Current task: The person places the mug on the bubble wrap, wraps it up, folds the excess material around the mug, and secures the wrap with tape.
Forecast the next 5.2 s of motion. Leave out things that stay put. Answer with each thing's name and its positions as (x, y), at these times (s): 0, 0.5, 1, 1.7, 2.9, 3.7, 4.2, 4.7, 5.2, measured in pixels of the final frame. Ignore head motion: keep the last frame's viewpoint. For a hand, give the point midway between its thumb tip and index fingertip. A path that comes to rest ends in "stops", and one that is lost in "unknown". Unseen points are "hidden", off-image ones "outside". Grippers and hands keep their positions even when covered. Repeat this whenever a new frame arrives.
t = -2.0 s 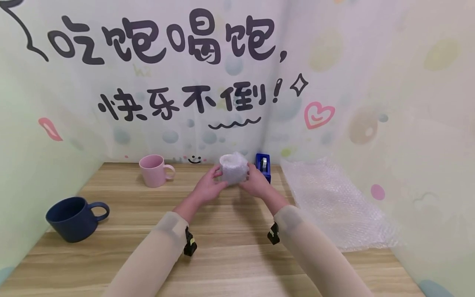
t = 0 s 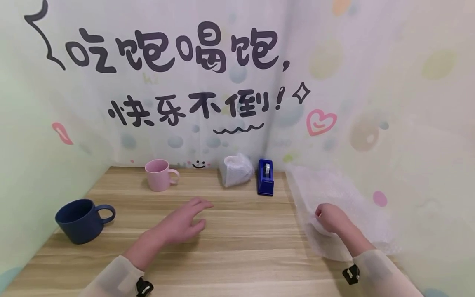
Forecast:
dark blue mug: (80, 221) (80, 221) (80, 221) (80, 221) (80, 221) (84, 220) (125, 199) (215, 192) (238, 206)
clear bubble wrap sheet: (334, 211) (331, 204) (269, 191) (233, 231) (227, 229) stops
left hand: (209, 212) (208, 210) (197, 185) (197, 234) (131, 190) (77, 215) (127, 194) (216, 187) (238, 200)
right hand: (317, 215) (310, 199) (277, 216) (262, 238) (261, 233) unknown

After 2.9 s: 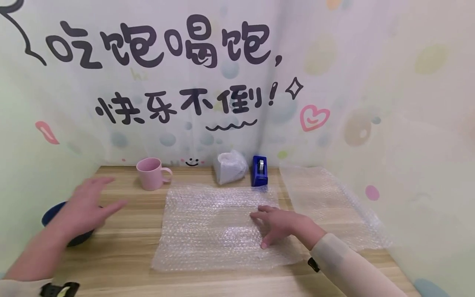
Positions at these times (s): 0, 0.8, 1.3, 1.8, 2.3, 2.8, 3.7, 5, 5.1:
dark blue mug: (68, 225) (72, 223) (115, 200) (208, 190) (232, 204) (234, 205) stops
left hand: (121, 190) (65, 218) (117, 195) (209, 186) (232, 198) (234, 200) (235, 203) (226, 197) (211, 188)

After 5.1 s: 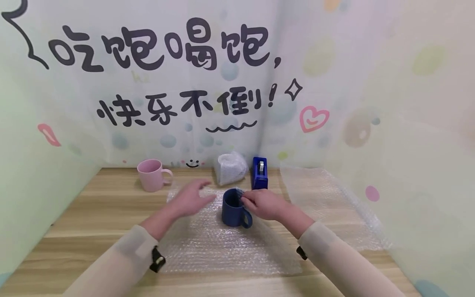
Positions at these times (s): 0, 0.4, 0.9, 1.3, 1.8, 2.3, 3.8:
clear bubble wrap sheet: (224, 234) (222, 233) (232, 236) (234, 235) (235, 235) (238, 234) (239, 229)
left hand: (211, 189) (174, 197) (215, 193) (230, 199) (230, 210) stops
right hand: (244, 203) (244, 203) (244, 203) (244, 204) (243, 202) (241, 202) (230, 278)

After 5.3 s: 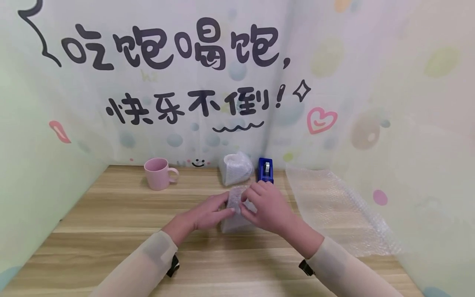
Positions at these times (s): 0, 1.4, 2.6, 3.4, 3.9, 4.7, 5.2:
left hand: (236, 200) (233, 216) (233, 205) (238, 205) (238, 204) (238, 197) (237, 198)
right hand: (240, 202) (243, 209) (239, 214) (237, 262) (237, 215) (242, 209) (251, 232)

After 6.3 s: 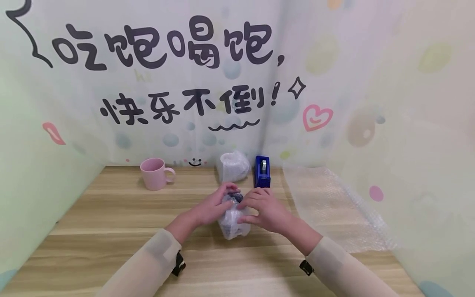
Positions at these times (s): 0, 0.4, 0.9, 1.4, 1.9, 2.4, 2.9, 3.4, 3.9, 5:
left hand: (234, 194) (230, 203) (231, 210) stops
right hand: (238, 214) (236, 215) (236, 215) (237, 215) (249, 190) (266, 176) (266, 176) (265, 173) (264, 176) (263, 181)

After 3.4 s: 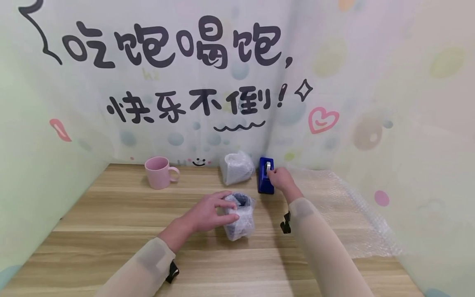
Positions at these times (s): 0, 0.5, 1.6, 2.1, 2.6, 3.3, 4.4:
strip of clear tape: hidden (269, 173) (268, 176) (269, 178) (268, 189) hidden (267, 185)
right hand: (270, 175) (269, 177) (268, 182) (271, 184) (265, 207) unknown

